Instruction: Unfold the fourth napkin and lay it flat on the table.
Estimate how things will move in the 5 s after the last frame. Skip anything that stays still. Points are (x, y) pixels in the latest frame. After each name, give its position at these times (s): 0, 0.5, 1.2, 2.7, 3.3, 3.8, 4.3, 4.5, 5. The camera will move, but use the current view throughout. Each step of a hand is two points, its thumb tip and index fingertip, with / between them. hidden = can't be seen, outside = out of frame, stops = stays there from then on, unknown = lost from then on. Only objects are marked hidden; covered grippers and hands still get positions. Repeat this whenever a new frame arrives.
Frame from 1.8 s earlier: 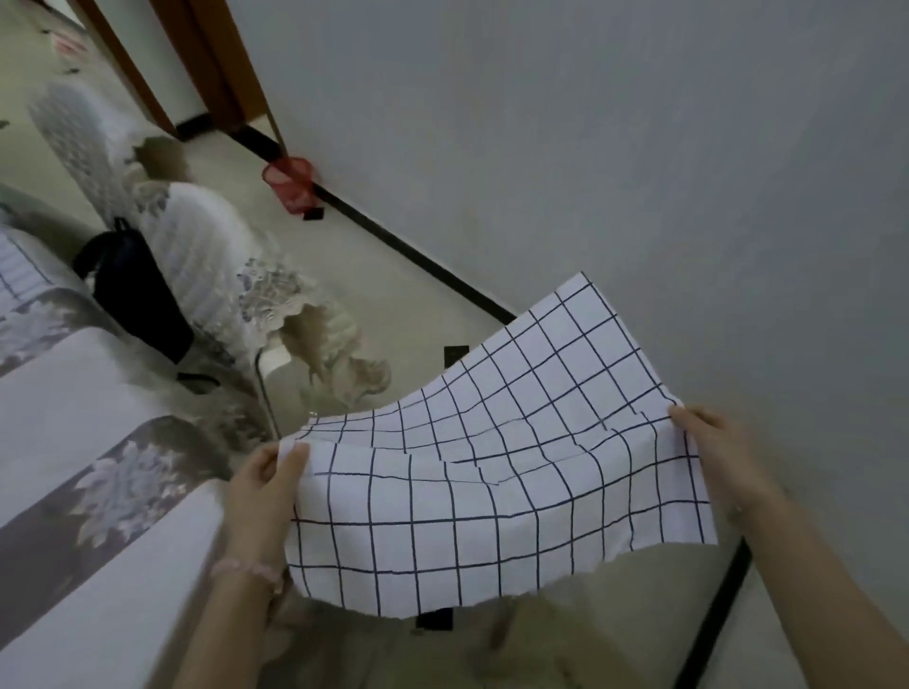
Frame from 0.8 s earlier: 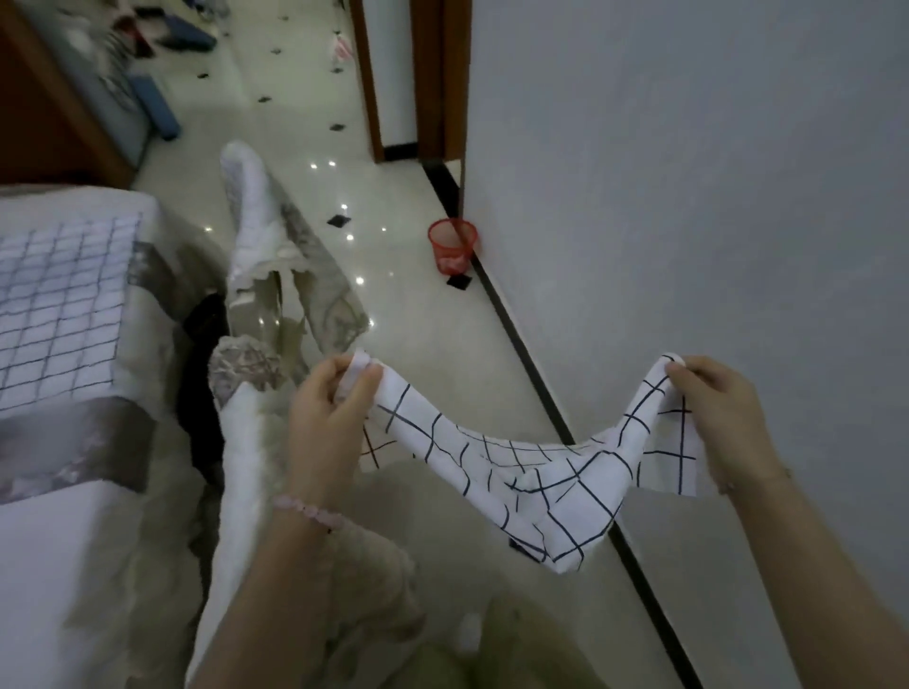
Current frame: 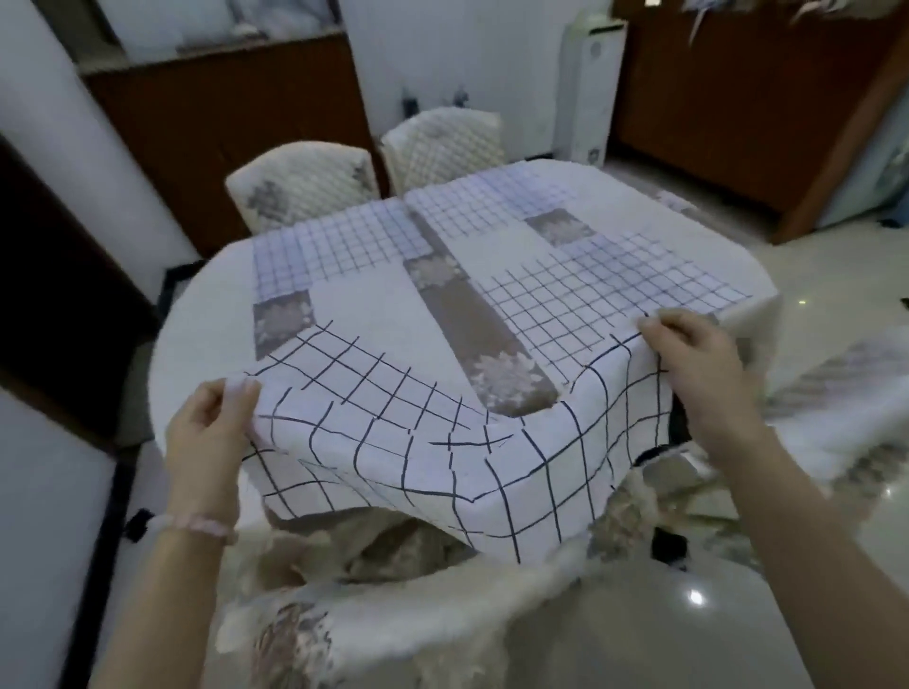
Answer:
white grid-patterned napkin: (462, 452) (343, 407) (345, 335) (376, 385) (383, 385) (365, 395) stops
left hand: (261, 374)/(270, 386) (176, 426)/(180, 434) (219, 380)/(217, 387) (285, 397)/(286, 386) (305, 396)/(294, 376) (248, 402)/(254, 397) outside outside outside
right hand: (643, 320)/(640, 326) (452, 290)/(450, 295) (456, 297)/(456, 303) (470, 379)/(468, 365) (473, 394)/(472, 387) (440, 362)/(435, 364) (174, 580)/(169, 610) outside outside

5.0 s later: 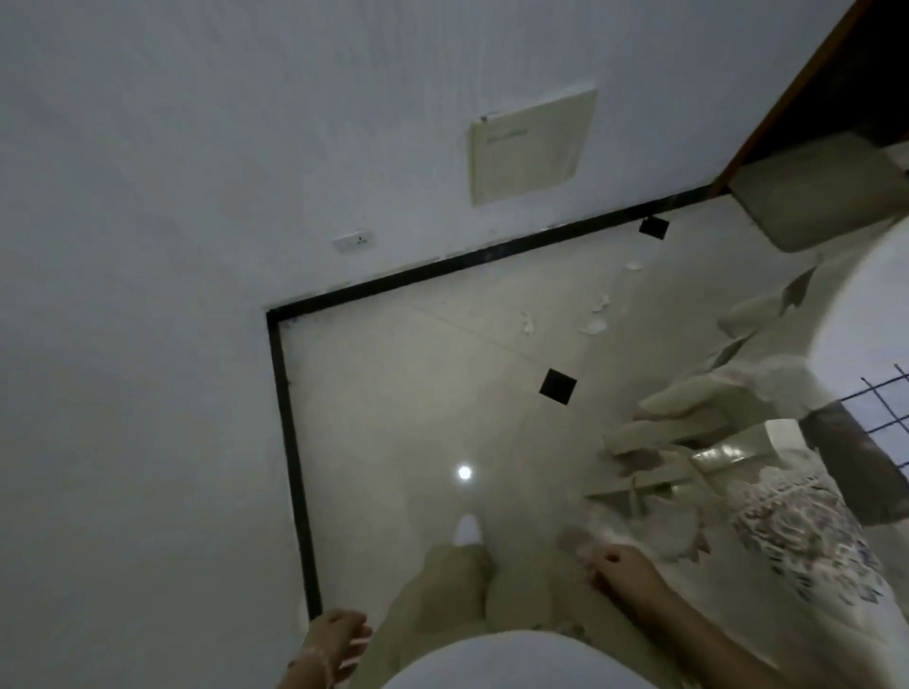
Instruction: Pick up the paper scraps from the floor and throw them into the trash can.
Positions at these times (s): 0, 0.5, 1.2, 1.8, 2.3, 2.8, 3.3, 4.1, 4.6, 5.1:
crumpled white paper scrap: (527, 325) (527, 325) (527, 325) (527, 325) (534, 330) (538, 284) (565, 152) (620, 211) (612, 267) (506, 396)
crumpled white paper scrap: (594, 327) (594, 327) (594, 327) (594, 327) (589, 326) (583, 324) (614, 224) (599, 353) (445, 325) (354, 341)
left hand: (366, 620)/(371, 632) (420, 368)/(428, 373) (424, 253)/(428, 259) (521, 312)/(528, 312) (534, 328)/(537, 328) (541, 284)/(539, 283) (567, 148)/(563, 154) (620, 210)/(607, 213) (611, 268)/(600, 266) (498, 400)/(503, 381)
right hand: (591, 563)/(592, 586) (574, 443)/(569, 451) (561, 269)/(553, 272) (581, 328)/(587, 328) (587, 328)/(588, 326) (581, 319)/(577, 321) (614, 220)/(607, 225) (605, 352)/(597, 344) (446, 335)/(441, 313) (353, 348)/(356, 336)

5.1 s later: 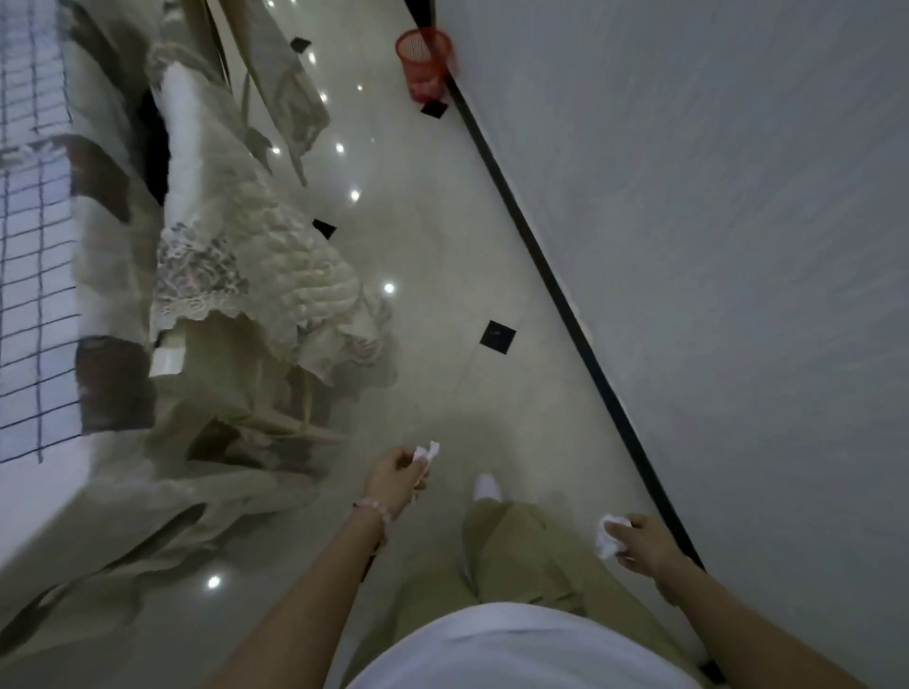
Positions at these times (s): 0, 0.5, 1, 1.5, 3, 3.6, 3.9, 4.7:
crumpled white paper scrap: (425, 455) (398, 376) (427, 130) (384, 98) outside hidden hidden hidden
crumpled white paper scrap: (611, 536) (563, 297) (561, 184) outside outside hidden hidden hidden
left hand: (433, 449)/(427, 469) (397, 379)/(403, 391) (429, 136)/(434, 142) (389, 100)/(393, 114) (409, 3)/(408, 4) (400, 31)/(402, 36) (383, 11)/(385, 6) outside
right hand: (610, 530)/(610, 543) (564, 320)/(561, 323) (566, 214)/(566, 224) (512, 43)/(509, 50) (432, 4)/(432, 11) (435, 27)/(435, 34) (437, 1)/(433, 4) outside

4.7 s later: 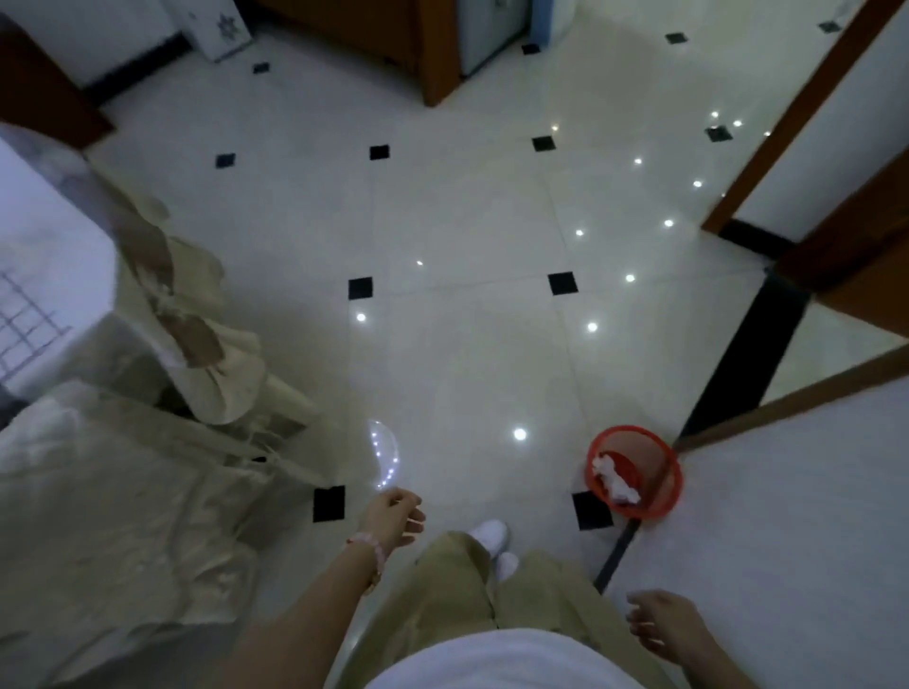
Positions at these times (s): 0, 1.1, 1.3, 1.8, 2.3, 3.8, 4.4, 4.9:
left hand: (414, 501)/(422, 508) outside outside outside outside outside outside outside
right hand: (633, 607)/(628, 618) outside outside outside outside outside outside outside

